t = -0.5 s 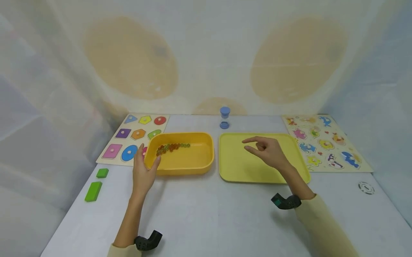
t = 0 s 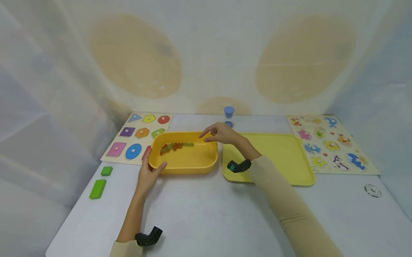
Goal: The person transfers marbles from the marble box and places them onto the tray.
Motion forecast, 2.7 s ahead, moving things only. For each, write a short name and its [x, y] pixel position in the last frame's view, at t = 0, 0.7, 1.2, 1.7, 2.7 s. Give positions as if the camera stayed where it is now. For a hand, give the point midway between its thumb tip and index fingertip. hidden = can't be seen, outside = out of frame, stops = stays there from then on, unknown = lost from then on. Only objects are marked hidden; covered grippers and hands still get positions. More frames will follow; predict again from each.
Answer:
green glass marble: [192, 144] [192, 144] [192, 144] [193, 143] [195, 134]
right hand: [203, 139] [190, 142] [191, 144] [193, 144] [194, 137]

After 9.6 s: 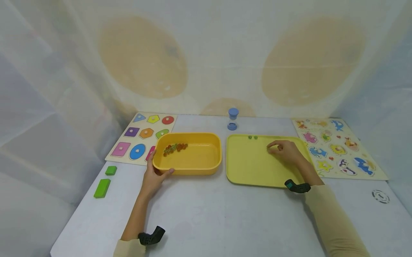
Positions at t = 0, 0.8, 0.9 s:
green glass marble: [268, 150] [265, 139] [265, 139]
right hand: [268, 148] [195, 135] [189, 137]

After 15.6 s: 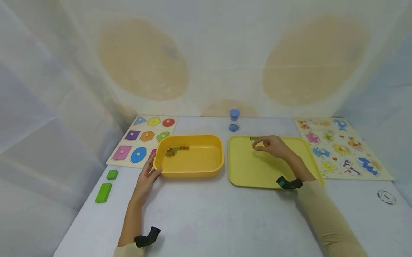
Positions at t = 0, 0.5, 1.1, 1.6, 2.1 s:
orange glass marble: hidden [267, 152] [262, 144] stops

